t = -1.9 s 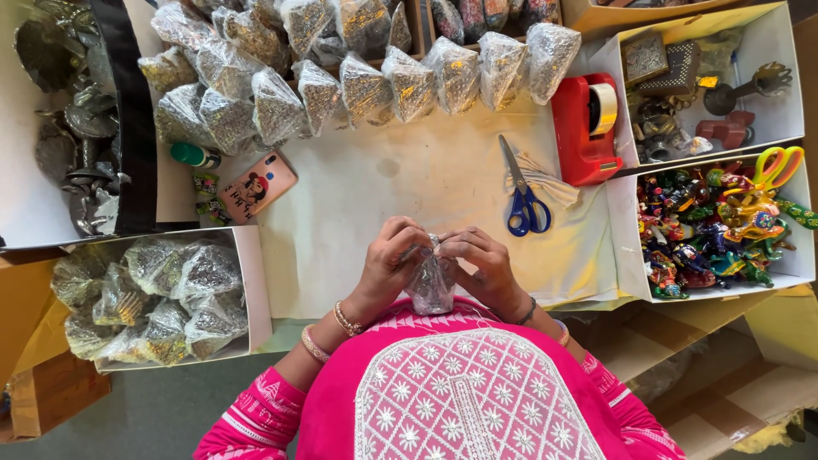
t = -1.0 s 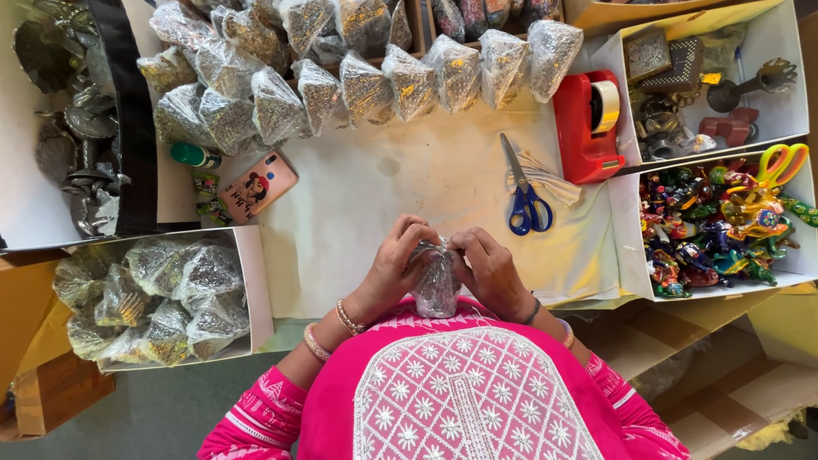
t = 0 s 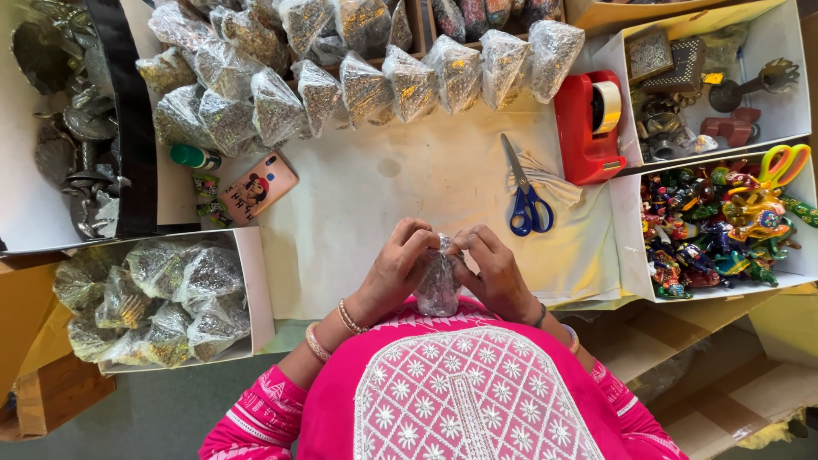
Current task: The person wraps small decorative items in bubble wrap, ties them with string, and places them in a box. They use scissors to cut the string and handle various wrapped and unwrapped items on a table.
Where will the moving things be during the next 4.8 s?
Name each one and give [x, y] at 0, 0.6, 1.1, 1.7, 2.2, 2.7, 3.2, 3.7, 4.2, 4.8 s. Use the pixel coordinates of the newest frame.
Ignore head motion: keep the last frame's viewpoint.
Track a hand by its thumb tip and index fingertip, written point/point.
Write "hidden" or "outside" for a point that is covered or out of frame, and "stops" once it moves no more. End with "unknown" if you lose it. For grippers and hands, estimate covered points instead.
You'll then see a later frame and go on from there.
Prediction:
bubble-wrapped ornament: [437, 279] [437, 281] [436, 270] [435, 267] [434, 267] [435, 267] [435, 267] [434, 266] [435, 264] [392, 198]
left hand: [428, 258]/[436, 242] [445, 276]/[441, 247] [444, 279]/[436, 241] [442, 269]/[438, 244] [447, 272]/[439, 244] [444, 269]/[438, 245] [446, 272]/[440, 238] [444, 271]/[438, 242] [443, 268]/[442, 250] [400, 209]/[384, 194]
right hand: [454, 259]/[456, 245] [454, 263]/[455, 251] [456, 272]/[456, 262] [462, 261]/[463, 243] [456, 260]/[456, 254] [463, 268]/[457, 265] [457, 259]/[456, 252] [461, 268]/[459, 263] [454, 264]/[459, 256] [474, 217]/[477, 207]

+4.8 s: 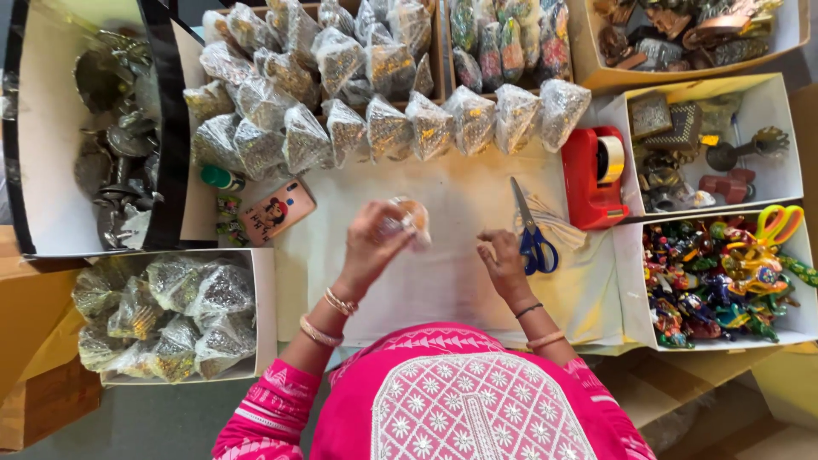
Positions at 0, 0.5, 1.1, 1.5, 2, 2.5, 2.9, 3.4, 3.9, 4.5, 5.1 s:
bubble-wrapped ornament: [405, 221] [289, 70] [290, 65] [307, 76] [306, 82] [295, 85] stops
round metal ornament with stem: hidden hidden hidden hidden hidden hidden hidden [155, 200] [120, 191] [259, 226] [400, 240]
white striped cloth: [556, 227] [556, 227] [556, 227] [556, 227] [556, 227] [556, 227] [556, 227] [556, 227] [556, 227] [556, 227] [537, 195]
left hand: [413, 232]/[399, 217] [311, 79]/[288, 59] [317, 78]/[296, 56] [322, 98]/[311, 85] [317, 97]/[307, 65] [313, 148]/[312, 141] [149, 156]/[146, 149] [174, 219]/[177, 200] [109, 192]/[107, 180] [225, 204]/[230, 205] [370, 222]/[399, 209]
right hand: [480, 244]/[483, 235] [471, 250]/[475, 239] [473, 250]/[475, 240] [472, 249]/[475, 240] [473, 249]/[475, 240] [474, 247]/[475, 239] [475, 247]/[477, 239] [477, 249]/[479, 240] [483, 248]/[484, 240] [477, 243]/[481, 238] [545, 206]/[551, 196]

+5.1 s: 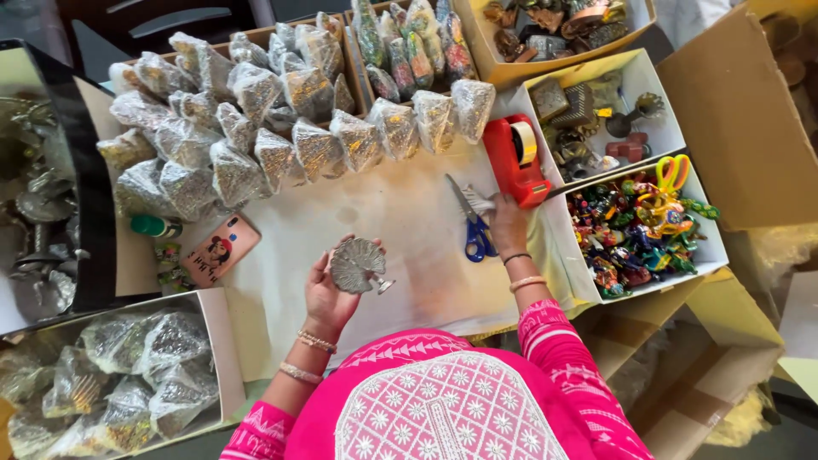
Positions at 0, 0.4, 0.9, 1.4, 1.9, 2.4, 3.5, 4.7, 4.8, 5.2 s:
round metal ornament with stem: [358, 264] [374, 248] [379, 257] [374, 253] [390, 240] [395, 255] [382, 238] [392, 241] [394, 238] [373, 240]
white striped cloth: [479, 201] [402, 242] [404, 263] [387, 281] [393, 271] [411, 214] [411, 265] [409, 286] [410, 284] [431, 301]
left hand: [324, 252]/[352, 235] [345, 222]/[383, 209] [349, 232]/[387, 221] [350, 229]/[374, 221] [372, 222]/[387, 208] [389, 228]/[393, 234] [353, 226]/[359, 225] [368, 234]/[366, 231] [370, 232]/[369, 230] [353, 224]/[356, 225]
right hand: [489, 210]/[492, 199] [425, 239]/[415, 224] [413, 274]/[412, 254] [395, 289]/[376, 269] [404, 272]/[405, 251] [411, 239]/[398, 230] [420, 249]/[425, 247] [434, 257]/[412, 252] [438, 250]/[416, 254] [436, 254]/[431, 274]

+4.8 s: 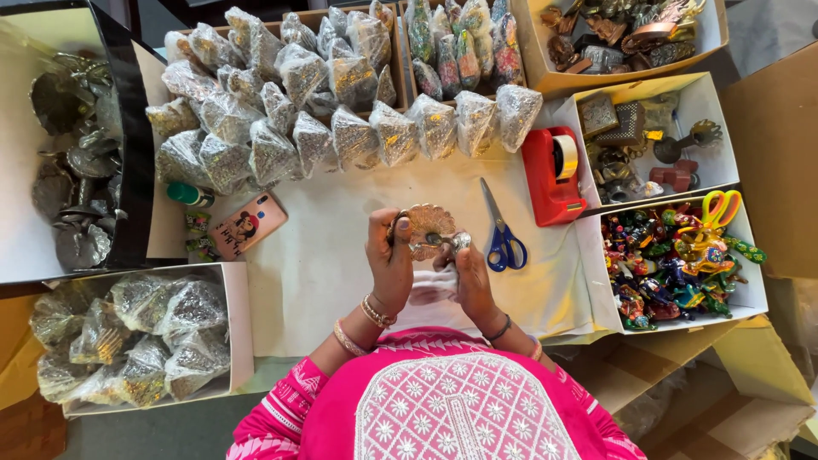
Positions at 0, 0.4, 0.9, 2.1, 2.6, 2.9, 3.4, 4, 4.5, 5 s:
round metal ornament with stem: [428, 230] [408, 228] [419, 247] [432, 227] [405, 222] [396, 210] [439, 234] stops
white striped cloth: [436, 279] [453, 298] [417, 239] [441, 233] [481, 248] [544, 217] [591, 247] stops
clear bubble wrap sheet: hidden hidden hidden hidden hidden hidden hidden [565, 411] [612, 416] [632, 411]
left hand: [404, 222]/[403, 220] [387, 212]/[390, 213] [419, 219]/[412, 217] [393, 210]/[425, 199] [386, 218]/[390, 211] [370, 205]/[364, 204] [346, 212]/[326, 193] [413, 238]/[420, 223] [413, 243]/[416, 236] [496, 312]/[499, 311]
right hand: [468, 248]/[445, 249] [464, 252]/[457, 272] [435, 227]/[407, 233] [441, 242]/[438, 222] [474, 260]/[476, 252] [531, 233]/[529, 218] [544, 277]/[549, 258] [569, 422]/[571, 416] [644, 425]/[640, 423] [641, 407]/[659, 409]

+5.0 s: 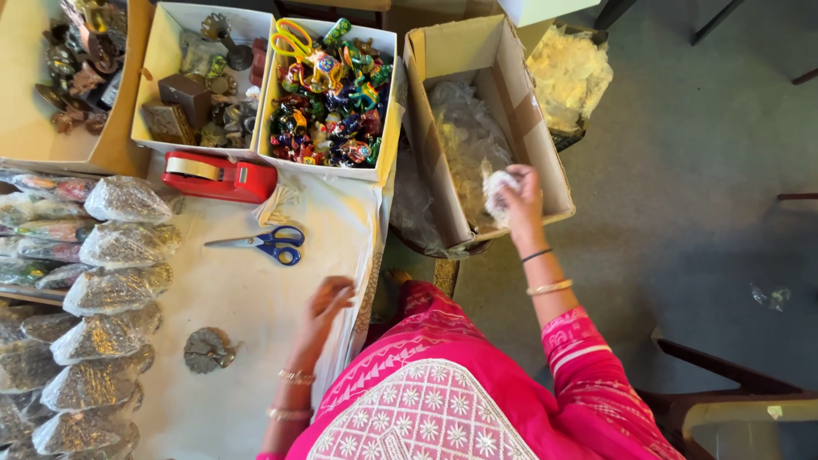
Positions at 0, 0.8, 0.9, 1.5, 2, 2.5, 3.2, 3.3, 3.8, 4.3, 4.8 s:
round metal ornament with stem: [208, 350] [208, 350] [208, 350] [208, 350] [208, 350] [208, 350] [208, 350] [208, 350] [208, 350] [208, 350] [221, 329]
clear bubble wrap sheet: [501, 194] [460, 227] [462, 226] [411, 220] [359, 216] [294, 267] [292, 297] [291, 296] [253, 317] [253, 306] [252, 296]
left hand: [347, 292]/[350, 284] [399, 240]/[407, 232] [389, 240]/[399, 232] [327, 234]/[347, 219] [294, 246]/[301, 225] [302, 288]/[280, 275] [306, 330]/[291, 325] [302, 335]/[286, 330] [247, 362]/[240, 352] [298, 318]/[269, 304] [267, 318]/[229, 312]
right hand: [500, 184]/[510, 169] [501, 231]/[494, 223] [508, 220]/[502, 213] [474, 219]/[476, 219] [451, 183]/[453, 174] [361, 238]/[361, 229] [375, 267]/[345, 249] [373, 244]/[349, 244] [303, 234]/[300, 238] [270, 225]/[266, 203] [355, 267]/[345, 251]

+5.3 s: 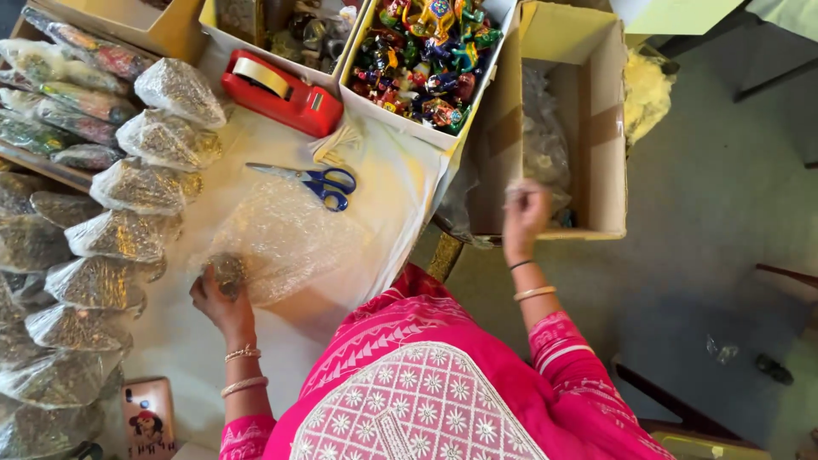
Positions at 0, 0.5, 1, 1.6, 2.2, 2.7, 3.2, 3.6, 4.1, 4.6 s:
round metal ornament with stem: [226, 272] [238, 255] [246, 257] [246, 257] [246, 257] [246, 257] [248, 260] [229, 283] [211, 298] [211, 298]
clear bubble wrap sheet: [281, 240] [281, 240] [287, 271] [263, 257] [268, 285] stops
left hand: [243, 282]/[209, 266] [260, 265]/[221, 245] [273, 296]/[221, 280] [320, 288]/[289, 265] [233, 286]/[210, 280] [227, 276]/[224, 276] [244, 259]/[247, 240] [212, 294]/[207, 273] [201, 316]/[193, 307] [270, 281]/[260, 258]
right hand: [513, 189]/[518, 187] [566, 164]/[569, 158] [337, 252]/[315, 231] [309, 250]/[283, 221] [308, 253]/[282, 227] [312, 249]/[288, 228] stops

